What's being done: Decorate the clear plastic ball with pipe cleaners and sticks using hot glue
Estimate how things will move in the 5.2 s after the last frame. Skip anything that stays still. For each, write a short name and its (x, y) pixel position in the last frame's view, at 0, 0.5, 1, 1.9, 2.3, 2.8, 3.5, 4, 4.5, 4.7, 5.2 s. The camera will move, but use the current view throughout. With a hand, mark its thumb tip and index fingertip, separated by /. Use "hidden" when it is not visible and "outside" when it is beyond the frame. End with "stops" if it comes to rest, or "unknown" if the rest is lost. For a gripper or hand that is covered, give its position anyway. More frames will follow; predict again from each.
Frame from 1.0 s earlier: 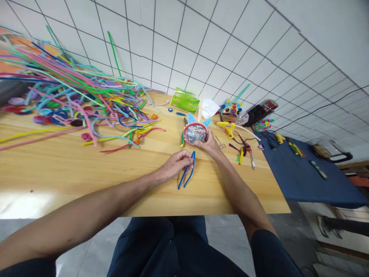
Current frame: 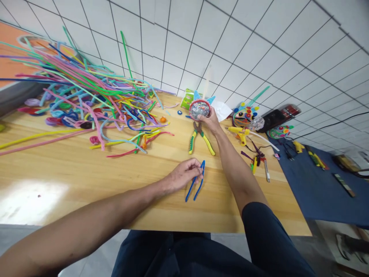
pliers with yellow-green handles: (199, 133) (197, 133) (215, 145) (209, 161) (198, 156) (217, 151) (208, 162) stops
blue pipe cleaner: (198, 179) (198, 179) (193, 171) (207, 182) (201, 175) (188, 141) (189, 149) (193, 152) (202, 144) (203, 144) (189, 155)
left hand: (206, 172)/(199, 172) (207, 173)/(198, 172) (199, 162)/(193, 162) (212, 173)/(203, 173) (210, 170)/(199, 168) (191, 132)/(186, 136) (203, 145)/(193, 145) (205, 152)/(194, 151) (209, 146)/(192, 147) (209, 146)/(192, 149) (206, 144)/(191, 148)
right hand: (196, 115)/(203, 106) (203, 140)/(205, 139) (209, 154)/(210, 150) (213, 162)/(202, 166) (196, 172)/(194, 158) (213, 168)/(203, 159) (214, 182)/(199, 172) (211, 180)/(199, 171) (208, 178)/(196, 168) stops

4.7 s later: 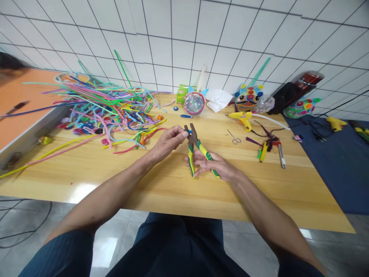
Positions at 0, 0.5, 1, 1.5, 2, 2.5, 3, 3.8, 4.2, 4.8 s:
blue pipe cleaner: (188, 132) (176, 144) (172, 148) (173, 148) (164, 153) (171, 150) (167, 154) hidden hidden hidden
right hand: (197, 165)/(187, 156) (196, 166)/(185, 158) (197, 169)/(185, 160) (196, 169)/(185, 158) (195, 169)/(185, 160) (193, 168)/(191, 163) (193, 167)/(191, 162) (194, 166)/(189, 161) (192, 164)/(193, 161) (187, 162)/(189, 159)

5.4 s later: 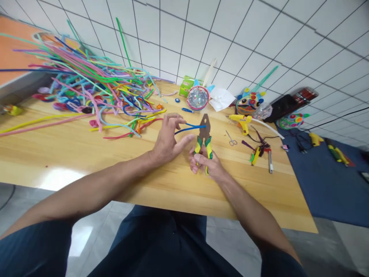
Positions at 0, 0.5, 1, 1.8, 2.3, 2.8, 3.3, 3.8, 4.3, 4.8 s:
pliers with yellow-green handles: (204, 140) (214, 139) (226, 139) (220, 132) (209, 136) (209, 135) (206, 138) (214, 147) stops
blue pipe cleaner: (189, 128) (194, 125) (203, 122) (207, 118) (202, 122) (199, 118) (193, 119) (203, 141) (195, 149) (205, 142)
short blue pipe cleaner piece: hidden hidden hidden hidden hidden hidden (215, 121) (247, 128) (239, 121) (232, 124)
left hand: (195, 139)/(187, 126) (210, 169)/(207, 144) (216, 152)/(211, 144) (211, 133)/(207, 125) (200, 124)/(199, 127) (198, 116)/(196, 119) (200, 108)/(196, 109) (215, 134)/(209, 135) (215, 139)/(205, 140) (202, 144)/(200, 147)
right hand: (194, 156)/(192, 153) (202, 154)/(197, 152) (207, 149)/(204, 152) (205, 141)/(204, 143) (199, 150)/(196, 147) (205, 150)/(200, 148) (210, 142)/(209, 142) (224, 124)/(215, 128) (221, 122)/(217, 124) (212, 129)/(210, 133)

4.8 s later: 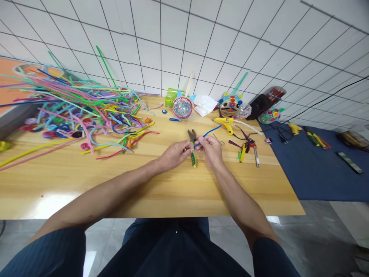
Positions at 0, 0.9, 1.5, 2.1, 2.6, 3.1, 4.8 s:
clear plastic ball with red rim, blue ears and sticks: (182, 108) (182, 108) (182, 108) (182, 108) (187, 110) (192, 140) (192, 116)
pliers with yellow-green handles: (193, 145) (193, 145) (191, 139) (189, 140) (189, 140) (189, 140) (190, 134)
blue pipe cleaner: (193, 148) (177, 156) (175, 154) (172, 152) (175, 127) (173, 161) (174, 157)
left hand: (191, 151)/(189, 153) (184, 139)/(183, 141) (186, 153)/(185, 156) (179, 129)/(179, 131) (181, 109)/(176, 110) (183, 141)/(178, 142) (179, 135)/(181, 134)
right hand: (196, 137)/(197, 139) (200, 147)/(199, 142) (198, 145)/(195, 140) (193, 130)/(195, 128) (188, 109)/(192, 112) (196, 146)/(197, 137) (191, 124)/(196, 119)

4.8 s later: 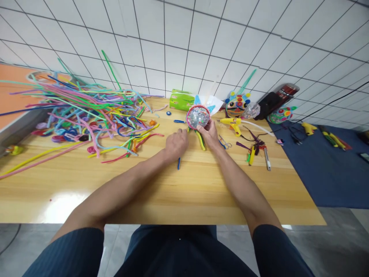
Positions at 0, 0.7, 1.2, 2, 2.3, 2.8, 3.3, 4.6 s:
clear plastic ball with red rim, blue ears and sticks: (198, 118) (193, 116) (189, 120) stops
pliers with yellow-green handles: (195, 135) (181, 124) hidden hidden (188, 130) stops
blue pipe cleaner: (179, 160) (171, 147) (171, 148) (195, 151) (192, 147) (194, 144) stops
left hand: (184, 137)/(186, 136) (177, 126)/(178, 127) (176, 127)/(176, 128) (190, 128)/(183, 130) (196, 143)/(189, 144) (196, 142)/(192, 143) (193, 139)/(185, 145) (197, 144)/(190, 146)
right hand: (197, 126)/(202, 120) (192, 125)/(198, 114) (186, 130)/(195, 121) (188, 138)/(189, 138) (191, 148)/(192, 152) (196, 146)/(196, 150) stops

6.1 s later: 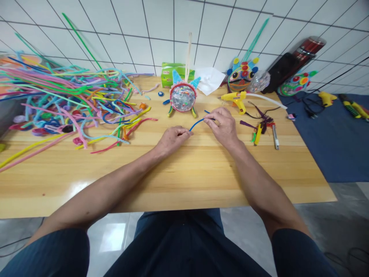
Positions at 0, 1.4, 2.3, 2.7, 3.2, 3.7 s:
blue pipe cleaner: (197, 123) (195, 130) (193, 137) stops
left hand: (192, 133)/(188, 140) (191, 124)/(185, 126) (191, 125)/(189, 125) (193, 127)/(191, 128) (195, 127)/(190, 128) (195, 129)/(189, 129)
right hand: (205, 118)/(202, 120) (200, 116)/(203, 116) (193, 125)/(197, 122) (190, 127)/(193, 126) (190, 126)/(192, 126) (191, 127)/(191, 128)

